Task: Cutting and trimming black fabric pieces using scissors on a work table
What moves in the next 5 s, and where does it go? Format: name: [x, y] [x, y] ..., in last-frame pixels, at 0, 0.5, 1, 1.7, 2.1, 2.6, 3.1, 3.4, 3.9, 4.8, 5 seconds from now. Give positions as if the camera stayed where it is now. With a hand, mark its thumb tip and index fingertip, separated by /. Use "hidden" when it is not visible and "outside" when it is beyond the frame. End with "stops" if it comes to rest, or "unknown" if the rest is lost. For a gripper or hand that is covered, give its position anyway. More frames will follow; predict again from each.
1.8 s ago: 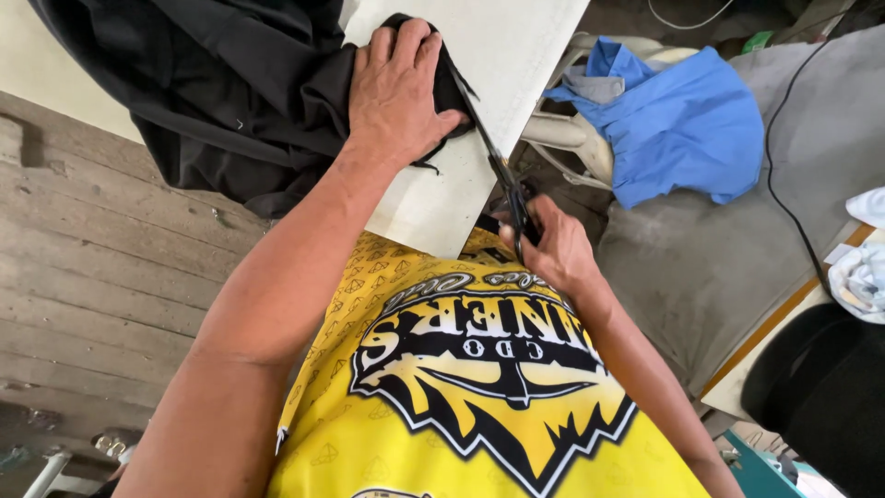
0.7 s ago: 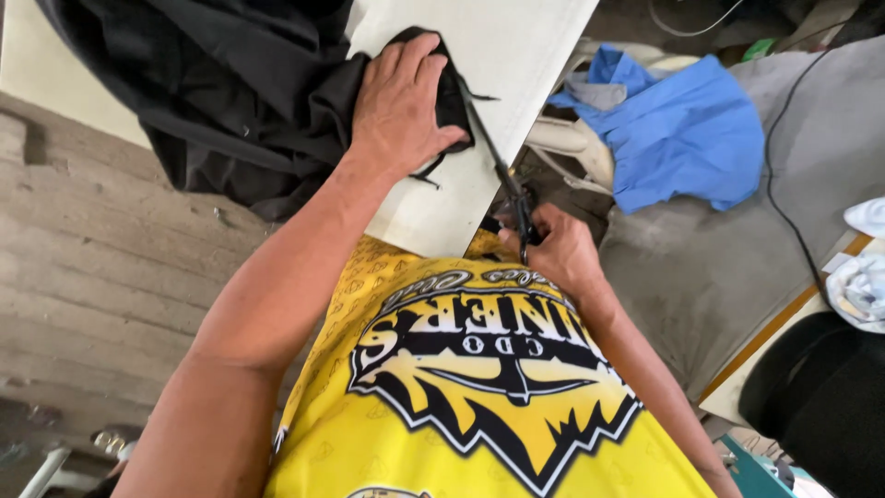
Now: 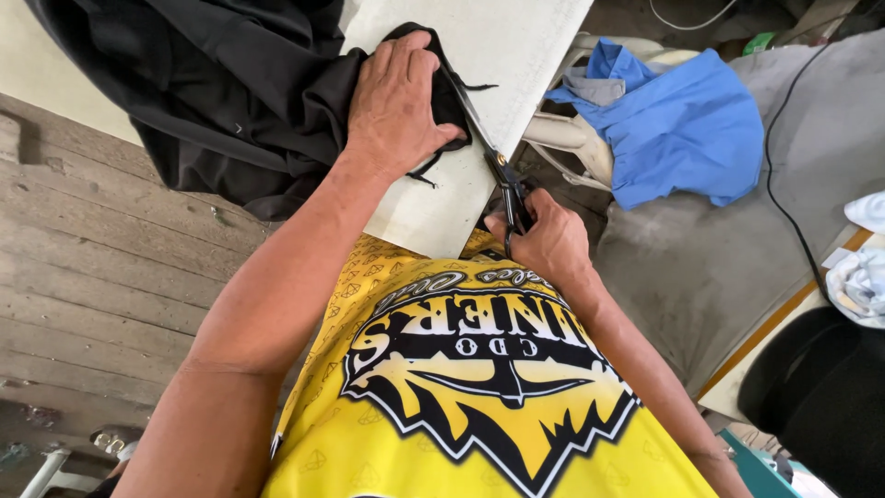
black fabric garment: [235, 94] [229, 83] [223, 72] [214, 56] [207, 53] [210, 46] [205, 42] [200, 42] [202, 29] [218, 48] [213, 56]
black tailor's scissors: [499, 166] [502, 170] [506, 166] [495, 168] [494, 165] [490, 156] [491, 150] [488, 143] [489, 144] outside outside
left hand: [455, 136]/[433, 70] [447, 100]/[413, 66] unknown
right hand: [492, 219]/[530, 221] [494, 222]/[519, 228] [504, 226]/[519, 233] [482, 225]/[522, 236] [477, 219]/[514, 231] [477, 214]/[520, 225] [476, 209]/[520, 222] [471, 198]/[515, 207] [477, 196]/[522, 202] [553, 4]/[594, 25] outside

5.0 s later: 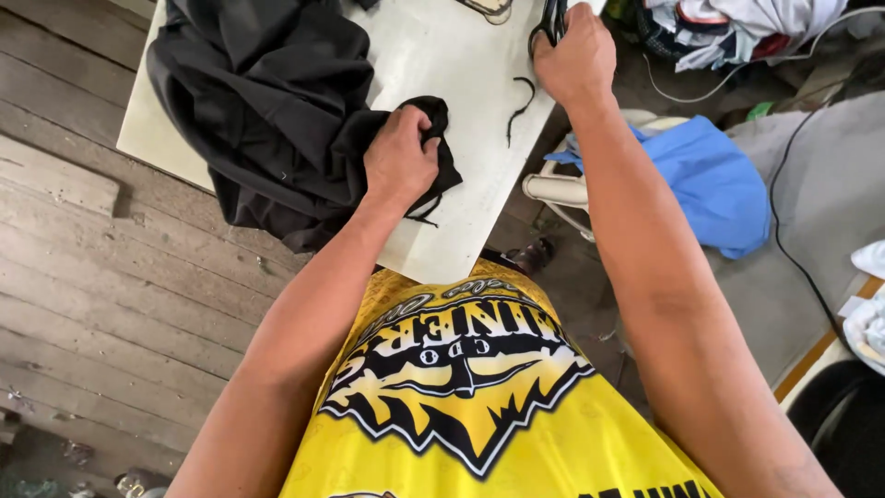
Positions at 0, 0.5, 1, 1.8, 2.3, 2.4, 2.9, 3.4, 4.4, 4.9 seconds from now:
black fabric garment: [274, 122] [269, 124] [255, 125] [265, 92] [268, 110] [268, 109] [273, 115] stops
black tailor's scissors: [552, 19] [547, 18] [547, 18] [547, 18] [547, 23] [550, 24] [522, 224] [509, 205] [500, 196] [501, 198]
left hand: [436, 141]/[423, 130] [393, 138]/[389, 125] [324, 192]/[320, 183] [451, 101]/[457, 88] [460, 115]/[447, 113] [457, 124]/[449, 111] [465, 142]/[455, 103] [461, 143]/[451, 105] stops
right hand: [541, 36]/[569, 24] [440, 120]/[436, 122] [381, 132]/[374, 131] [465, 133]/[462, 111] [542, 47]/[569, 29] [550, 57]/[566, 49] [541, 289]/[543, 289] [512, 262]/[537, 265] [499, 249]/[527, 250] [500, 252]/[531, 253]

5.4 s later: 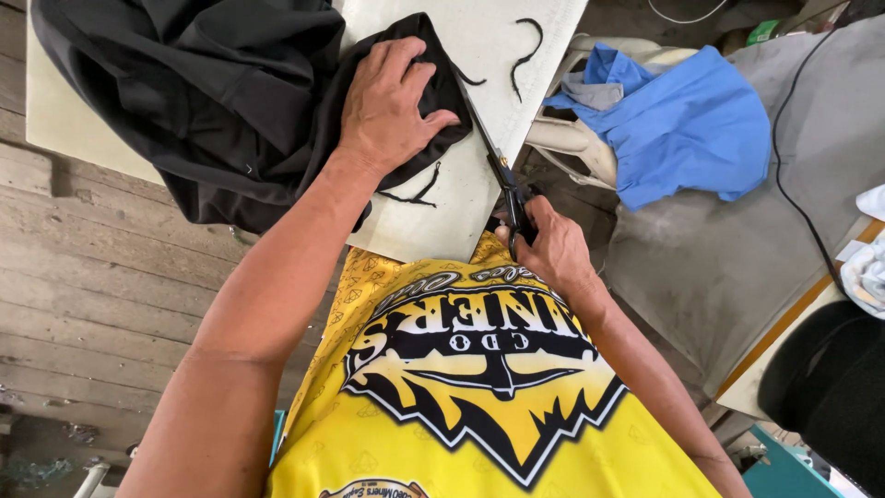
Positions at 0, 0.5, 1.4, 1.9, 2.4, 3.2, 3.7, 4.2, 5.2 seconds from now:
black fabric garment: [214, 108] [216, 110] [218, 109] [215, 117] [232, 129] [190, 182] [235, 195] [222, 79] [221, 111]
black tailor's scissors: [501, 169] [496, 159] [496, 151] [513, 84] outside [556, 7] [556, 7] [556, 7] [538, 140]
left hand: [454, 119]/[428, 72] [454, 124]/[430, 80] [459, 131]/[436, 86] [454, 131]/[434, 99] [406, 107]/[394, 119] [321, 175]/[261, 144] [112, 169]/[151, 164] [439, 16]/[433, 23] [447, 94]/[434, 50]
right hand: [499, 227]/[531, 224] [516, 226]/[534, 215] [494, 213]/[529, 211] [510, 141]/[527, 149] [513, 11]/outside [307, 116]/[290, 101] [334, 259]/[332, 259] [462, 92]/[462, 88] unknown

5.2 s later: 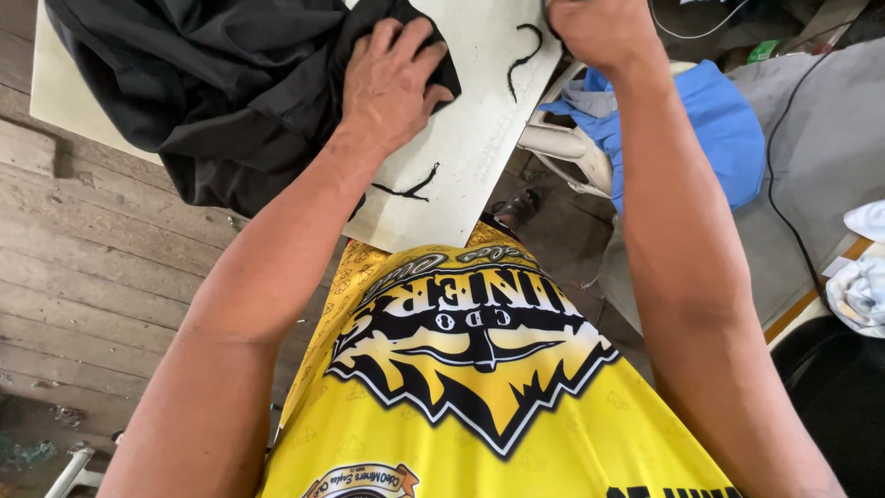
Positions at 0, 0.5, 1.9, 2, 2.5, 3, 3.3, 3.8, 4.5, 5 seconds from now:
black fabric garment: [228, 94] [231, 91] [231, 102] [224, 103] [228, 98] [238, 77] [231, 79] [239, 90] [236, 95] [240, 105]
black tailor's scissors: [534, 139] [525, 188] [522, 183] [523, 188] [523, 194] [531, 203] [530, 200] [529, 202] [528, 214] [517, 198]
left hand: [450, 91]/[440, 48] [464, 97]/[456, 50] [460, 97]/[448, 52] [456, 97]/[450, 66] [438, 93]/[434, 81] [395, 56]/[405, 57] [370, 29]/[378, 21] [441, 90]/[448, 82] [455, 106]/[446, 76] [462, 104]/[432, 63]

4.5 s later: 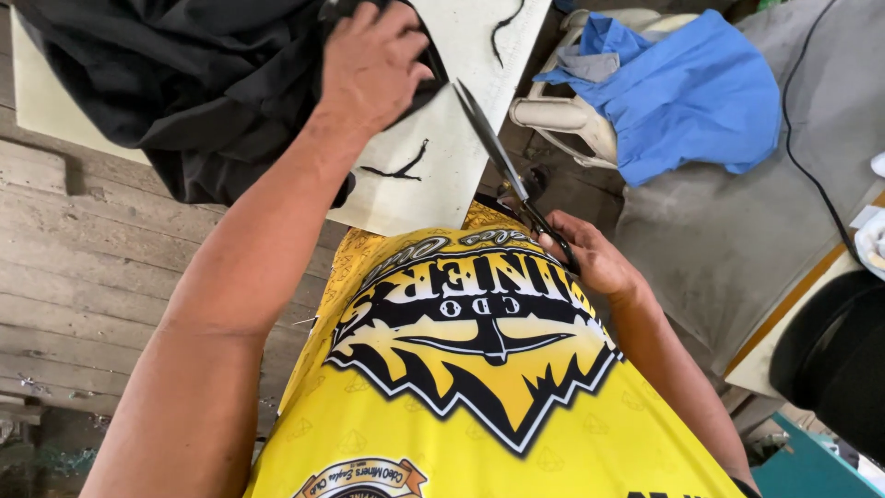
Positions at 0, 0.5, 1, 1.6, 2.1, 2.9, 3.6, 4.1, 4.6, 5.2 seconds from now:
black fabric garment: [207, 86] [212, 96] [216, 104] [213, 99] [210, 93] [210, 96] [208, 102] [208, 98] [207, 108] [206, 107]
black tailor's scissors: [514, 183] [502, 166] [500, 157] [500, 158] [496, 143] [504, 159] [496, 151] [498, 151] [490, 143] [486, 134]
left hand: [434, 78]/[422, 48] [441, 76]/[406, 35] [438, 73]/[409, 30] [444, 77]/[406, 40] [437, 80]/[409, 41] [441, 80]/[408, 33] [440, 80]/[407, 38] [426, 78]/[410, 63] stops
right hand: [539, 237]/[546, 247] [516, 225]/[531, 229] [505, 219]/[540, 214] [504, 217]/[534, 215] [502, 204]/[537, 199] [509, 220]/[545, 210] [502, 211]/[535, 207] [507, 213]/[536, 210] [503, 204]/[537, 195] [497, 198]/[535, 191]

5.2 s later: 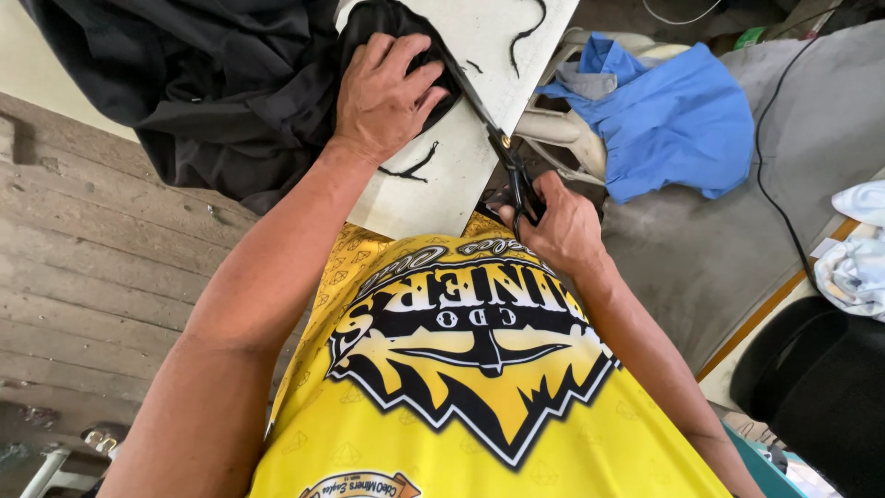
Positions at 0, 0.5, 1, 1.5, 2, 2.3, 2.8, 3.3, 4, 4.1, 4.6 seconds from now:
black tailor's scissors: [501, 144] [500, 139] [494, 131] [499, 131] [494, 128] [496, 129] [566, 19] [569, 7] [569, 7] [569, 7] hidden
left hand: [443, 94]/[433, 70] [444, 96]/[435, 73] [444, 101]/[436, 75] [441, 107]/[434, 82] [436, 109]/[434, 85] [434, 112]/[431, 90] [415, 53]/[383, 45] [383, 68]/[379, 68] [425, 34]/[412, 37] [439, 32]/[421, 30] [440, 75]/[431, 56]
right hand: [505, 208]/[540, 203] [507, 201]/[539, 197] [501, 194]/[533, 182] [502, 194]/[534, 186] [490, 188]/[531, 177] [492, 186]/[534, 183] [538, 42]/[584, 53] [422, 74]/[430, 32] [452, 90]/[456, 95] [455, 85]/[467, 80] [528, 20]/[529, 42]

